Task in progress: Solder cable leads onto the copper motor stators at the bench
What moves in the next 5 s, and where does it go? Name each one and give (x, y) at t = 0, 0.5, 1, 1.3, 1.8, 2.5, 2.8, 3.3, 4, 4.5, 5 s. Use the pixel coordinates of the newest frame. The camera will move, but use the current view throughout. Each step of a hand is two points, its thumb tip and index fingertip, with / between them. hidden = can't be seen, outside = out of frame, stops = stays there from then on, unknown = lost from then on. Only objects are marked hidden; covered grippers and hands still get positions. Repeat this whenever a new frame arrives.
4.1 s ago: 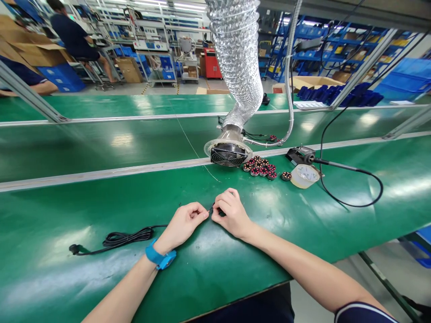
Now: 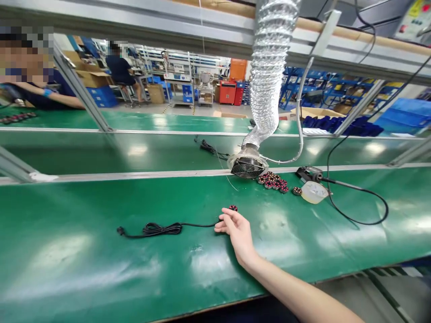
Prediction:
red-handled cutting pliers: hidden (194, 221) (217, 207) (219, 208) (221, 210) (203, 211) (201, 211) (203, 212) (203, 215) stops
bundled black power cable: (162, 230) (162, 230) (163, 228) (163, 228) (161, 228) (156, 228) (152, 224) (143, 231) (152, 226) stops
right hand: (224, 213)/(224, 209) (225, 214)/(218, 210) (225, 214)/(216, 214) (229, 215)/(219, 215) (228, 219)/(221, 204) (224, 213)/(222, 217) (224, 215)/(222, 218) (223, 214)/(222, 216) (224, 213)/(223, 217) stops

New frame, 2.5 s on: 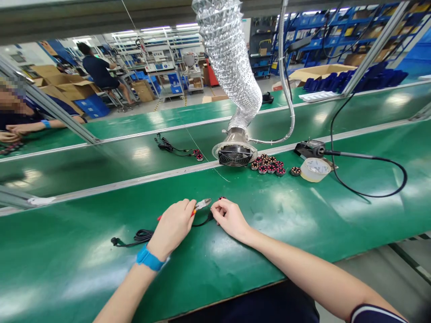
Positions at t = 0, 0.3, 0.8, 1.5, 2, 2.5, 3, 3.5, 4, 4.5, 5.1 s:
red-handled cutting pliers: (195, 209) (193, 210) (195, 210) (195, 213) (195, 216) (193, 214) (193, 215) (194, 216) stops
bundled black power cable: (145, 236) (140, 233) (130, 242) (138, 235) stops
left hand: (193, 210)/(195, 208) (189, 209)/(193, 206) (191, 208)/(196, 207) (192, 211)/(198, 208) (195, 214)/(201, 209) (190, 213)/(197, 206) (190, 213)/(197, 206) (191, 213)/(197, 206) (191, 213)/(198, 206) (193, 215)/(200, 208) (194, 218)/(201, 215)

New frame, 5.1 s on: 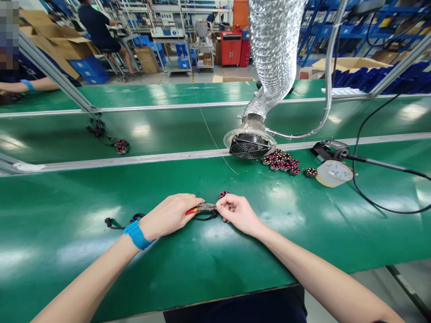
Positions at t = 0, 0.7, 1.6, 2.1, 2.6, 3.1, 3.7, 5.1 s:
red-handled cutting pliers: (196, 209) (197, 208) (198, 208) (193, 205) (201, 201) (204, 200) (202, 198) (208, 199)
bundled black power cable: (138, 219) (139, 219) (141, 219) (143, 220) (152, 219) (153, 220) stops
left hand: (198, 208)/(205, 206) (194, 206)/(202, 199) (193, 204)/(202, 197) (191, 204)/(200, 198) (215, 202)/(211, 210) (222, 205)/(214, 210) (216, 200)/(212, 206) (217, 206)/(213, 207)

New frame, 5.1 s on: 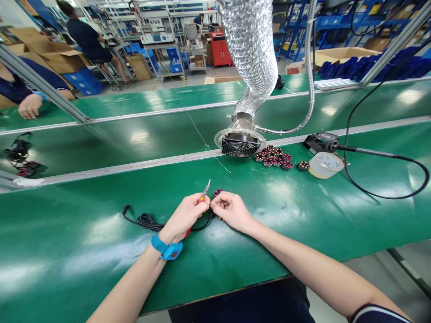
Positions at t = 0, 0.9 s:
red-handled cutting pliers: (201, 199) (139, 158)
bundled black power cable: (151, 223) (162, 238)
left hand: (210, 206)/(207, 207) (145, 156)/(140, 156)

